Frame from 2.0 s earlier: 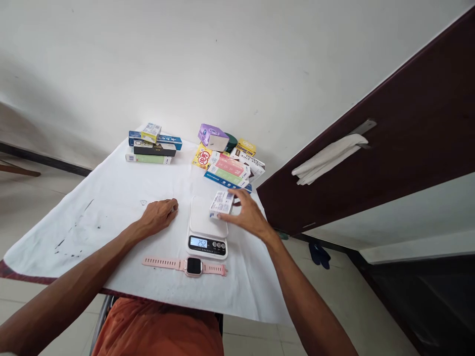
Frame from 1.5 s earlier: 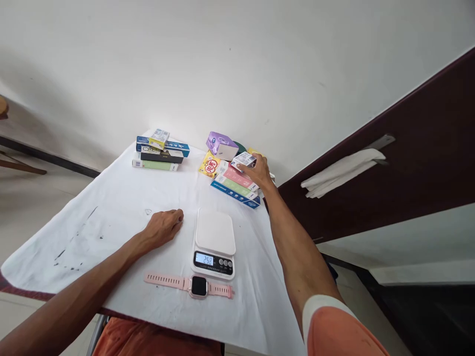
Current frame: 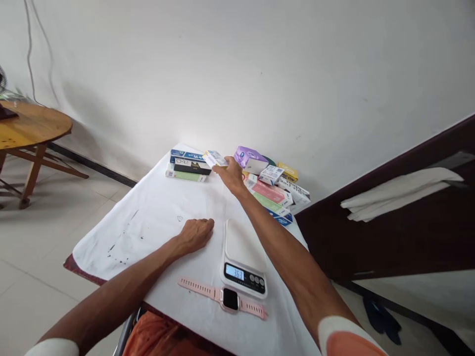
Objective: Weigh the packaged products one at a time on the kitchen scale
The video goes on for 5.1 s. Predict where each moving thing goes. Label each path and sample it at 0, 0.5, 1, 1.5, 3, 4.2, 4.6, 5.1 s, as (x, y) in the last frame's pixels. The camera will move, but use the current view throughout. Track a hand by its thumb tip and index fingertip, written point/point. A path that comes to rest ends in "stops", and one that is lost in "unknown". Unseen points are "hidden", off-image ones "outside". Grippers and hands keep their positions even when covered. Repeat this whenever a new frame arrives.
small yellow and white box: (215, 159) (249, 245) (252, 246) (253, 238) (292, 174) stops
long black and white box: (191, 166) (191, 166) (191, 166) (191, 166) (191, 166) (198, 169) (247, 232) (251, 237)
left hand: (209, 232)/(210, 232) (208, 231)/(209, 231) (207, 230)/(208, 231) (207, 230)/(208, 230) (210, 227)/(210, 227) (205, 176)/(204, 168) (246, 240)/(248, 228) (253, 248)/(257, 231)
right hand: (213, 168)/(221, 159) (252, 258)/(254, 233) (270, 251)/(275, 232) (250, 247)/(256, 234) (285, 234)/(276, 242) (285, 232)/(278, 239) (295, 232)/(285, 239) (333, 242)/(322, 246)

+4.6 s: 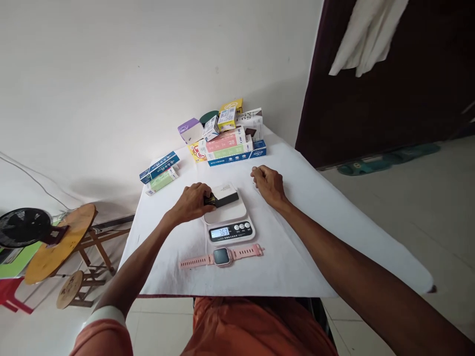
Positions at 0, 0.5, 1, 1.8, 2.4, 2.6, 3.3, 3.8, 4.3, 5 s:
long black and white box: (221, 197) (225, 198) (253, 160) (246, 170) stops
blue toothpaste box with white lettering: (160, 167) (160, 167) (160, 167) (161, 167) (159, 161) (171, 166) (226, 199) (230, 194) (249, 154) (245, 158)
left hand: (212, 207)/(209, 196) (220, 209)/(218, 193) (242, 170)/(245, 160) (162, 174)/(156, 166) (157, 171)/(151, 164) (165, 179)/(161, 168) (213, 208)/(207, 183) (221, 203)/(220, 188) (241, 164)/(242, 150) (174, 184)/(165, 176)
right hand: (254, 167)/(253, 178) (288, 149)/(282, 160) (303, 139)/(293, 155) (258, 169)/(258, 181) (259, 169)/(260, 181) (252, 181)/(257, 192) (257, 184)/(258, 191) (269, 187)/(269, 195) (270, 185)/(271, 193) (264, 188)/(272, 203)

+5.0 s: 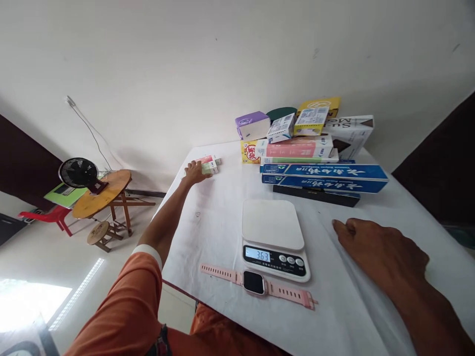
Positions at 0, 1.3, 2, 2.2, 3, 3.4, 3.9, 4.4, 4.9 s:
green and white toothpaste box: (203, 170) (285, 220) (283, 219) (308, 188) (321, 161) stops
pink and white toothpaste box: (204, 160) (204, 160) (204, 160) (204, 160) (210, 159) (205, 169) (245, 189) (287, 221) (286, 222)
left hand: (211, 175)/(204, 164) (271, 236)/(275, 206) (263, 228)/(268, 207) (283, 200)/(287, 175) (215, 168)/(212, 154) (203, 173)/(200, 166) (234, 199)/(236, 182) (273, 232)/(279, 199) (277, 231)/(278, 193)
right hand: (338, 221)/(344, 245) (346, 221)/(342, 231) (344, 221)/(342, 233) (343, 220)/(342, 231) (343, 221)/(343, 240) (342, 220)/(344, 239) (343, 221)/(341, 231) (346, 219)/(342, 226) (344, 218)/(341, 226)

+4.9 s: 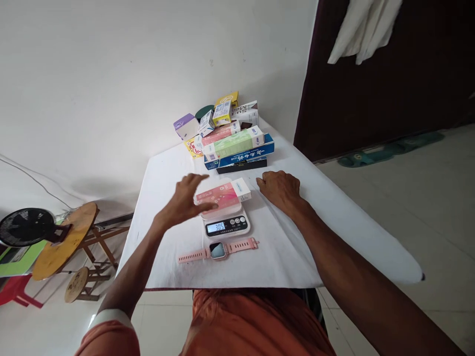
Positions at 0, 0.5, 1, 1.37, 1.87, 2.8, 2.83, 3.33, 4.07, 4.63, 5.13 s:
green and white toothpaste box: (233, 144) (233, 144) (233, 144) (233, 144) (234, 147) (233, 147) (232, 148) (231, 148) (212, 195) (221, 200) (220, 200)
pink and white toothpaste box: (220, 196) (231, 148) (229, 129) (225, 132) (225, 132) (224, 133) (223, 134) (229, 134) (234, 143) stops
left hand: (217, 205)/(210, 177) (222, 166)/(221, 145) (221, 140)/(221, 127) (197, 176)/(194, 166) (220, 156)/(211, 149) (220, 158)/(215, 151) (220, 158)/(214, 150) (218, 158)/(211, 151) (193, 208)/(189, 195) (204, 212)/(199, 199) (203, 213)/(191, 187)
right hand: (261, 179)/(264, 185) (261, 178)/(264, 184) (261, 178)/(264, 185) (261, 179)/(265, 185) (261, 180)/(265, 187) (235, 145)/(237, 136) (229, 144)/(230, 131) (226, 141)/(221, 129) (232, 153)/(227, 141) (243, 151)/(241, 143) (256, 172)/(263, 183)

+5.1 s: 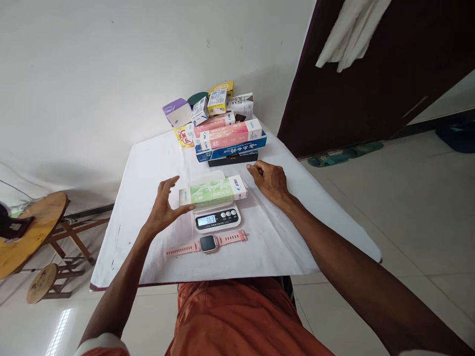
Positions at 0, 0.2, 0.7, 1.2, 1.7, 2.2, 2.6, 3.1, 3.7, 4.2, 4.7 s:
green and white toothpaste box: (212, 192) (212, 193) (153, 164) (151, 155) (146, 154) stops
pink and white toothpaste box: (231, 134) (231, 134) (231, 134) (231, 134) (230, 133) (222, 133) (206, 190) (208, 194) (151, 164) (151, 162) (151, 160)
left hand: (194, 206)/(182, 177) (210, 206)/(205, 181) (151, 175)/(148, 163) (153, 162)/(147, 153) (220, 141)/(217, 127) (218, 147)/(212, 131) (204, 202)/(198, 186) (203, 206)/(200, 183) (147, 171)/(146, 163) (168, 151)/(165, 139) (221, 153)/(218, 140)

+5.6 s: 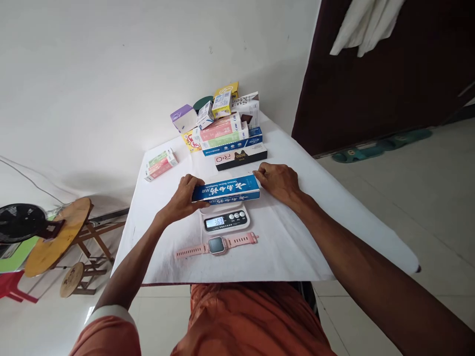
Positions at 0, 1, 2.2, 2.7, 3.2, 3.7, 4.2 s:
long black and white box: (241, 157) (241, 157) (241, 157) (245, 156) (225, 179) (220, 191) (184, 173)
blue toothpaste box with white lettering: (224, 191) (166, 170) (155, 154) stops
left hand: (208, 204)/(206, 188) (161, 179)/(159, 168) (192, 151)/(190, 142) (235, 163)/(236, 158) (211, 188)/(212, 178) (214, 201)/(211, 178) (179, 182)/(177, 174)

